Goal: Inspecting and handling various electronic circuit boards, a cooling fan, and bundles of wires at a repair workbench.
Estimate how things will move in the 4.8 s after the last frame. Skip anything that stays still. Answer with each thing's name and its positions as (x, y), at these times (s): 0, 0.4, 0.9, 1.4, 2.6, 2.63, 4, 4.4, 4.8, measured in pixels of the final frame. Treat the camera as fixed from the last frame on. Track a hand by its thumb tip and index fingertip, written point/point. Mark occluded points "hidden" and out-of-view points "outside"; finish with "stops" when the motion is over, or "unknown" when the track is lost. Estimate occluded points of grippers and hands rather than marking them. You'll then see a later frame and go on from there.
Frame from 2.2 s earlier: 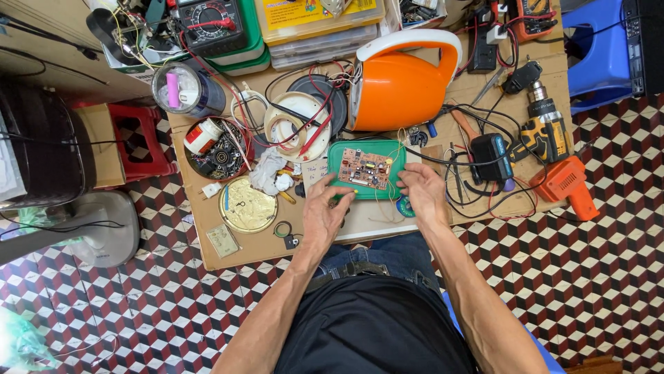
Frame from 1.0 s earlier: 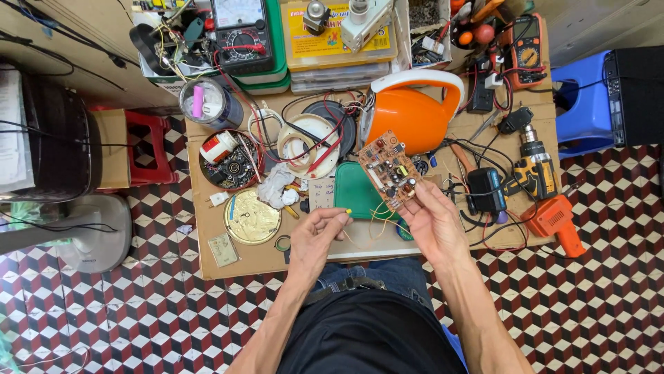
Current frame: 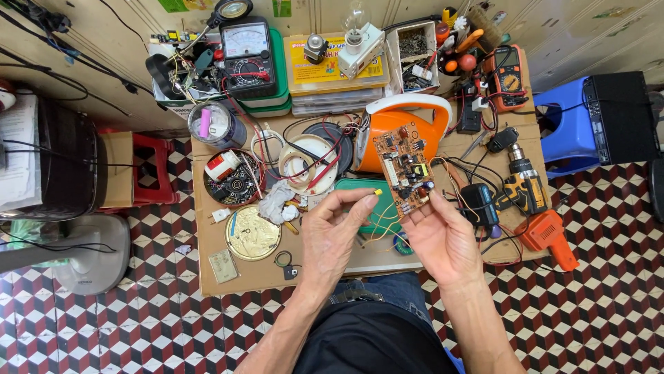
brown circuit board with wires: (404, 167) (401, 167) (398, 169) (397, 168) (403, 173) (403, 173) (400, 177) (399, 180) (399, 183)
left hand: (371, 202)/(372, 193) (367, 202)/(370, 194) (366, 201)/(369, 195) (366, 200)/(368, 194) (373, 203)/(375, 197) (373, 202)/(375, 197) (372, 203)/(375, 197) (372, 203)/(376, 197) (355, 192)/(359, 183)
right hand: (435, 193)/(422, 180) (434, 193)/(420, 180) (430, 196)/(421, 182) (429, 196)/(424, 190) (431, 202)/(420, 185) (431, 202)/(421, 186) (429, 202)/(415, 189) (428, 202)/(412, 188) (429, 203)/(422, 195)

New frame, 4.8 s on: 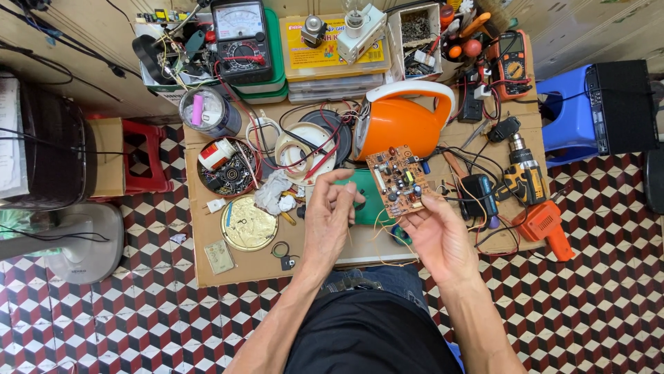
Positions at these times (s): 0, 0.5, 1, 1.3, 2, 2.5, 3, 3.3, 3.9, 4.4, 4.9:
left hand: (353, 187)/(357, 177) (377, 199)/(377, 185) (377, 201)/(377, 188) (378, 200)/(377, 189) (382, 201)/(381, 189) (381, 198)/(381, 188) (375, 195)/(379, 175) (379, 195)/(378, 185) (378, 199)/(379, 181) (380, 197)/(382, 189) (379, 199)/(381, 189)
right hand: (429, 198)/(422, 191) (419, 203)/(418, 193) (411, 208)/(416, 195) (414, 211)/(417, 196) (416, 216)/(422, 202) (415, 216)/(420, 200) (424, 201)/(426, 188) (428, 201)/(421, 190) (426, 202)/(420, 192) (422, 203)/(419, 192) (413, 204)/(416, 191)

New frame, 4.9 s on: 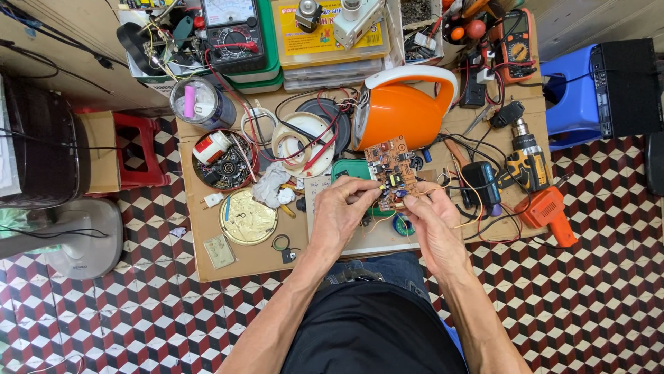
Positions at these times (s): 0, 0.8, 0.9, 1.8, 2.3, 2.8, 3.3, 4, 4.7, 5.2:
brown circuit board with wires: (393, 172) (388, 176) (388, 176) (386, 180) (413, 173) (402, 181) (364, 188) (358, 187) stops
black cooling fan: (308, 207) (308, 207) (308, 207) (308, 207) (357, 204) (350, 220) (324, 242) (323, 230) (330, 242) (330, 242)
left hand: (376, 194)/(378, 184) (377, 193)/(376, 186) (378, 194)/(377, 186) (377, 195)/(377, 188) (349, 220)/(355, 184) (351, 224)/(347, 208) (312, 227)/(321, 244) (319, 245)/(306, 221) (312, 246)/(300, 242) (312, 254)/(311, 249)
right hand: (410, 199)/(413, 185) (402, 202)/(407, 190) (402, 202)/(408, 190) (402, 197)/(405, 185) (429, 186)/(430, 180) (426, 188)/(423, 186) (388, 185)/(385, 185) (374, 216)/(388, 206) (367, 230)/(354, 219) (371, 230)/(360, 216)

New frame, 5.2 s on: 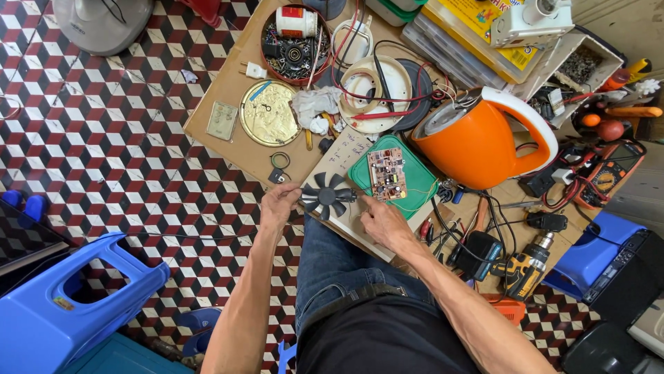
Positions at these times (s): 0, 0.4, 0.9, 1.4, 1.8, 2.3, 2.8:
left hand: (298, 192)/(299, 187) (289, 200)/(292, 195) (290, 198)/(294, 194) (291, 198)/(296, 193) (291, 196)/(294, 192) (290, 208)/(289, 201) (392, 218)/(378, 207)
right hand: (368, 216)/(366, 196) (368, 217)/(364, 192) (361, 208)/(361, 197) (360, 199)/(352, 191) (366, 204)/(362, 195) (393, 247)/(389, 230) (436, 207)/(434, 205)

